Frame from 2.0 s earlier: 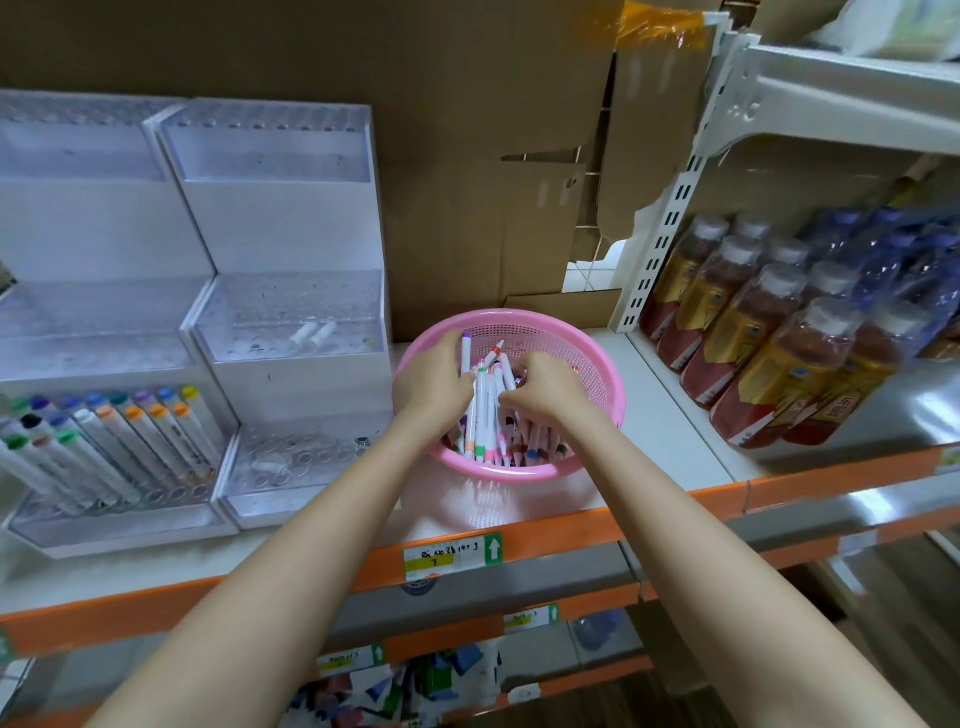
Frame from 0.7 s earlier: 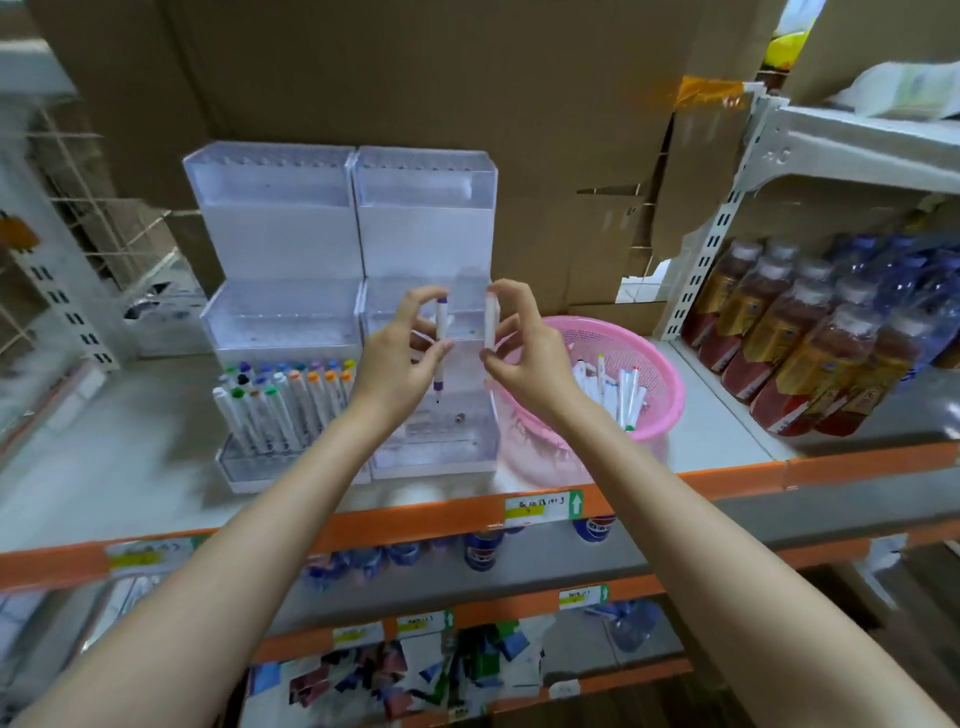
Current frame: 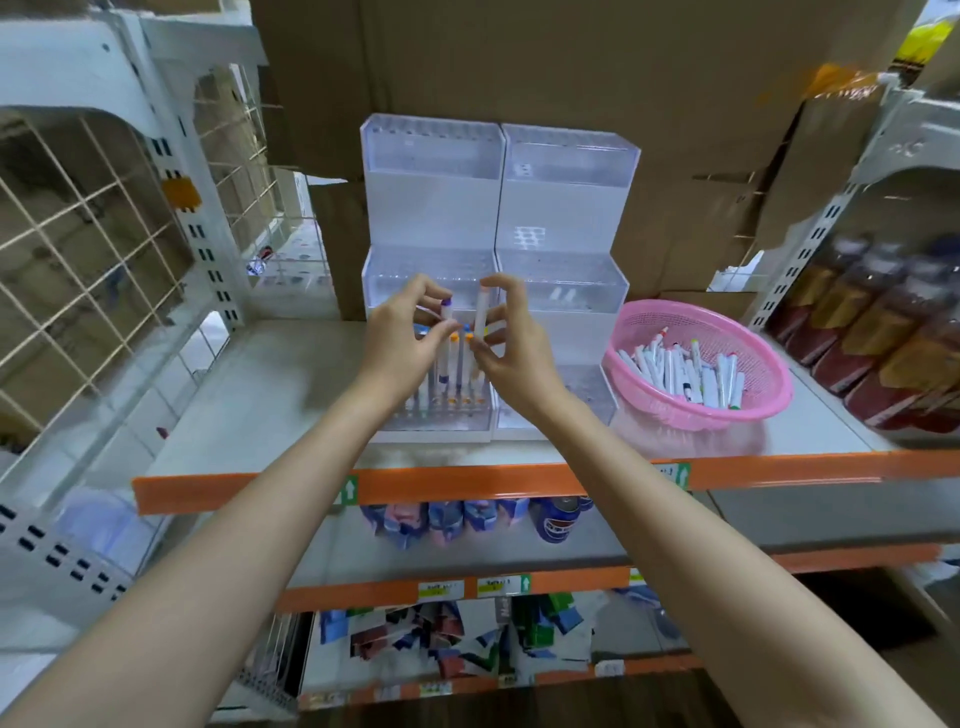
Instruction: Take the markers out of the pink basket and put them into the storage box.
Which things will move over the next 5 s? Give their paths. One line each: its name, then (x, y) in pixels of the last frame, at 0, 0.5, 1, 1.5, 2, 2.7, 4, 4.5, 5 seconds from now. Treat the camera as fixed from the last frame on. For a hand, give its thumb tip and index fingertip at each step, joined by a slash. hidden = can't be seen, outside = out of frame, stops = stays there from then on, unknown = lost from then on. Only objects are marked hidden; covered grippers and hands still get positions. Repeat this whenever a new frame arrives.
white marker with purple ends: (444, 342) (434, 338) (439, 351) (439, 368) (438, 379) hidden (434, 378) stops
white marker with pale pink ends: (480, 324) (463, 330) (461, 331) (459, 335) (458, 342) (451, 370) stops
left hand: (456, 319)/(446, 303) (442, 316)/(432, 300) (448, 330)/(436, 317) (443, 338)/(434, 334) (438, 359)/(438, 348) (400, 363)/(422, 342) (539, 371)/(547, 334) (675, 370)/(680, 338) (661, 354)/(653, 344)
right hand: (472, 334)/(484, 286) (452, 325)/(466, 291) (451, 332)/(462, 297) (450, 337)/(459, 302) (452, 337)/(460, 304) (456, 353)/(456, 330) (568, 376)/(582, 329) (698, 373)/(703, 340) (687, 368)/(690, 356)

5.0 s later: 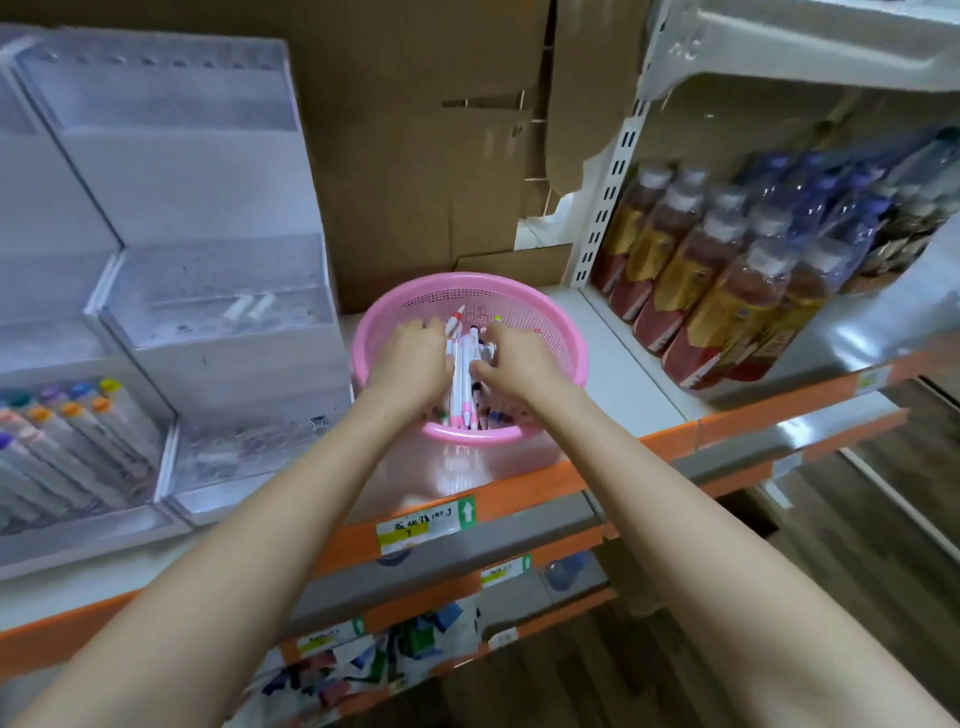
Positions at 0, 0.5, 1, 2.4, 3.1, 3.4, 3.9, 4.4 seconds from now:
white marker with green ends: hidden hidden hidden (439, 313) (241, 356) (71, 384) (3, 411) (42, 432)
white marker with dark red ends: hidden hidden hidden (471, 313) (305, 349) (153, 376) (71, 399) (86, 406)
left hand: (441, 350)/(436, 337) (447, 358)/(424, 357) (453, 378)/(431, 356) (448, 331)/(449, 285) (259, 346)/(220, 291) (96, 370)/(38, 309) (19, 396)/outside (56, 412)/(6, 374)
right hand: (478, 362)/(485, 343) (470, 361)/(481, 341) (468, 373)/(485, 358) (475, 336)/(461, 278) (296, 345)/(283, 277) (147, 373)/(116, 307) (55, 395)/(42, 330) (75, 405)/(67, 340)

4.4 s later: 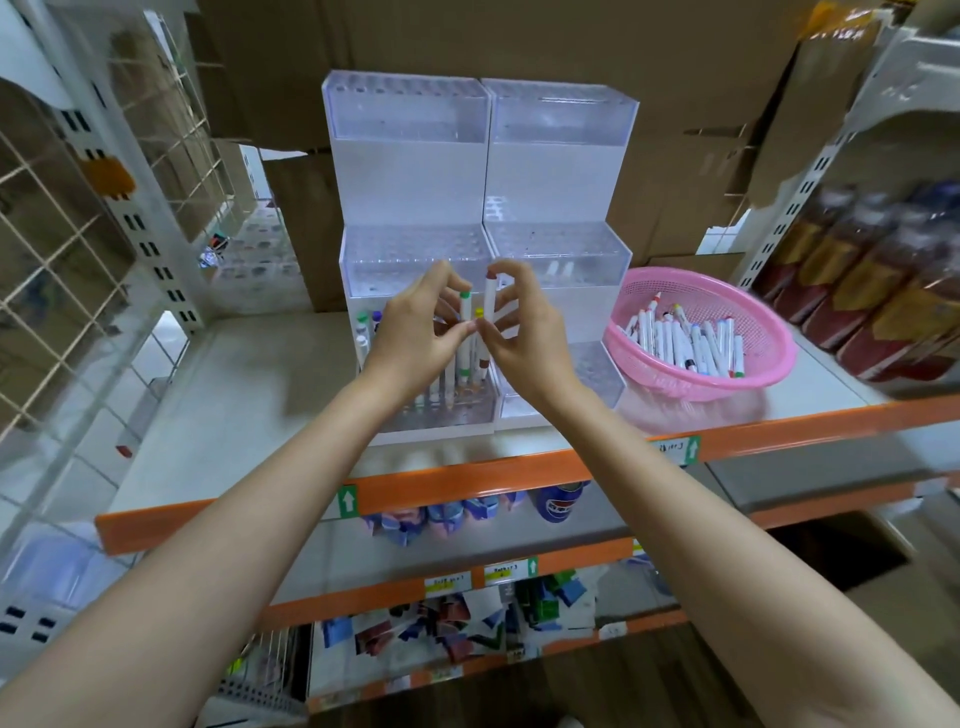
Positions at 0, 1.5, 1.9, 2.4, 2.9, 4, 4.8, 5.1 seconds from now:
white marker with green ends: (465, 333) (467, 366) stops
white marker with dark red ends: (487, 320) (486, 329) (486, 336) (485, 350) (481, 361) hidden (483, 366) (483, 366)
left hand: (479, 320)/(459, 291) (475, 342)/(462, 336) (455, 358)/(457, 341) (435, 374)/(456, 329) (430, 373)/(453, 330) (477, 371)/(487, 320) (701, 338)/(703, 302) (663, 327)/(639, 318)
right hand: (479, 319)/(490, 274) (481, 319)/(489, 285) (482, 324)/(489, 293) (487, 332)/(485, 302) (483, 342)/(482, 317) (503, 358)/(521, 316) (702, 336)/(712, 298) (685, 330)/(691, 323)

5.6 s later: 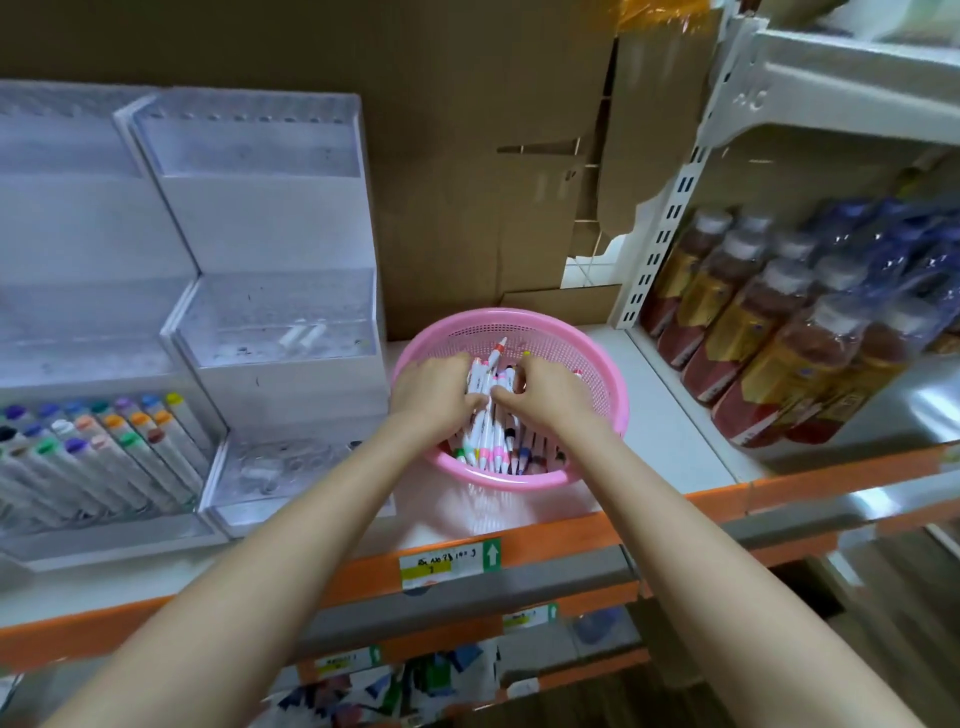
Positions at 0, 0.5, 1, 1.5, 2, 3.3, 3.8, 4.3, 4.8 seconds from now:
white marker with peach ends: hidden hidden hidden hidden hidden (144, 407) outside outside outside
white marker with black ends: hidden hidden hidden hidden hidden (237, 400) (29, 450) outside outside
left hand: (487, 391)/(465, 370) (486, 399)/(467, 390) (478, 390)/(471, 384) (479, 390)/(473, 380) (476, 394)/(472, 378) (151, 399)/(127, 335) outside outside outside
right hand: (497, 386)/(518, 385) (500, 386)/(523, 374) (495, 402)/(519, 380) (525, 405)/(520, 392) (526, 393)/(517, 388) (228, 421)/(214, 333) (14, 455)/outside outside outside

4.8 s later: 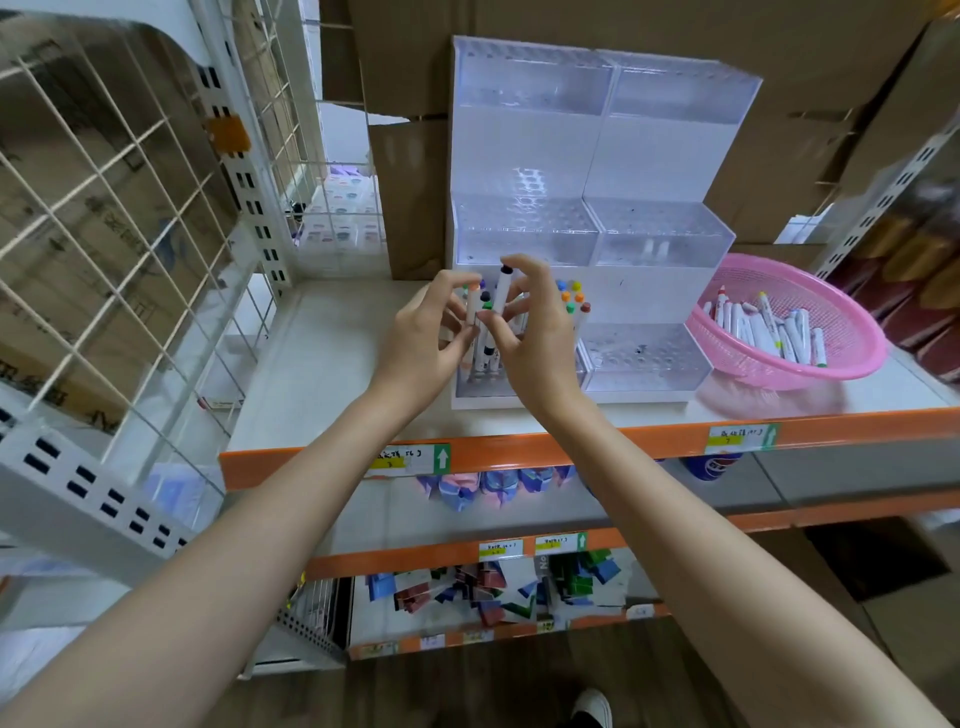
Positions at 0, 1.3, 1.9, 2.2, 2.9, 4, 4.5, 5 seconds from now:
white marker with peach ends: (470, 330) (468, 347) (467, 366) stops
white marker with black ends: (497, 312) (488, 328) (482, 347) (483, 354) hidden hidden hidden hidden
left hand: (476, 325)/(476, 277) (462, 353)/(472, 307) (453, 355)/(464, 296) (452, 357)/(463, 300) (598, 333)/(595, 265) (758, 327)/(745, 288) (740, 328)/(722, 313) (735, 314)/(732, 318)
right hand: (487, 312)/(505, 263) (491, 326)/(487, 282) (485, 329)/(484, 304) (484, 327)/(490, 323) (599, 327)/(608, 285) (768, 318)/(765, 302) (772, 326)/(771, 306) (752, 327)/(772, 315)

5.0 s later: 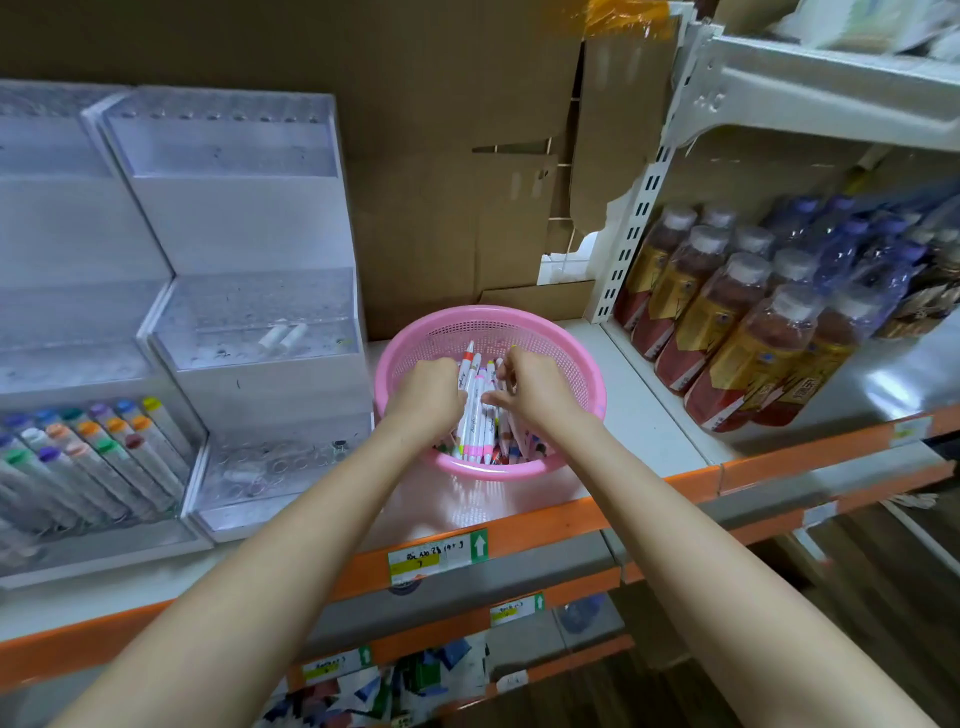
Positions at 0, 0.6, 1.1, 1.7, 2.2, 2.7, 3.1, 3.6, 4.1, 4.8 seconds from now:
white marker with red ends: hidden (461, 377) (487, 384) (460, 338) (263, 383) outside outside outside outside outside
white marker with gray ends: hidden (502, 377) (511, 375) (497, 328) (313, 351) (25, 428) outside outside (2, 459) (0, 456)
left hand: (459, 385)/(456, 390) (451, 376)/(469, 365) (466, 387)/(478, 375) (466, 361)/(474, 293) (281, 380)/(264, 305) outside outside outside outside outside
right hand: (483, 397)/(504, 380) (495, 389)/(491, 358) (508, 386)/(493, 360) (496, 362)/(495, 288) (309, 384)/(298, 293) (22, 454)/outside outside outside outside outside

